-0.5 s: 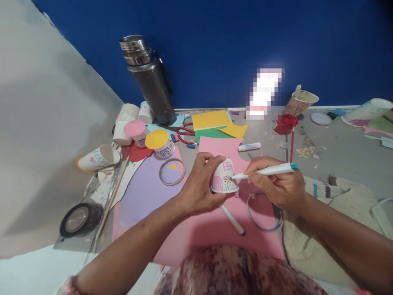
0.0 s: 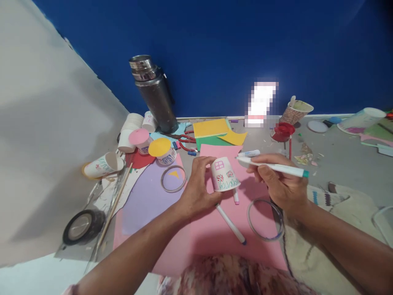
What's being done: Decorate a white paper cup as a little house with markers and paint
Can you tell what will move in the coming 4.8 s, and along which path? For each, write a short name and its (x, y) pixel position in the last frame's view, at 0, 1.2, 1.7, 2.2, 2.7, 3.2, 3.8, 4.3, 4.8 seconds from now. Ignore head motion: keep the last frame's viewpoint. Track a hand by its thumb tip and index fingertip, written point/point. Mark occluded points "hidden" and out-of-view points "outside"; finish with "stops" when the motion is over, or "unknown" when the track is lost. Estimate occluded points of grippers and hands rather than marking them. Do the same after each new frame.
white marker with teal end: (274, 167) (249, 166) (250, 163) (250, 164) (246, 167) (251, 163) (256, 163) (271, 169) (268, 170)
left hand: (227, 190)/(219, 163) (230, 196)/(220, 154) (231, 195)/(221, 157) (229, 196)/(222, 158) (228, 195)/(223, 158) (225, 192)/(221, 158) (223, 186)/(217, 158) (220, 187)/(216, 158) (223, 188)/(219, 159)
right hand: (259, 167)/(251, 163) (234, 187)/(233, 161) (234, 193)/(235, 155) (233, 199)/(234, 159) (235, 188)/(229, 162) (233, 195)/(234, 157) (245, 173)/(238, 157) (255, 168)/(250, 170) (250, 170)/(248, 175)

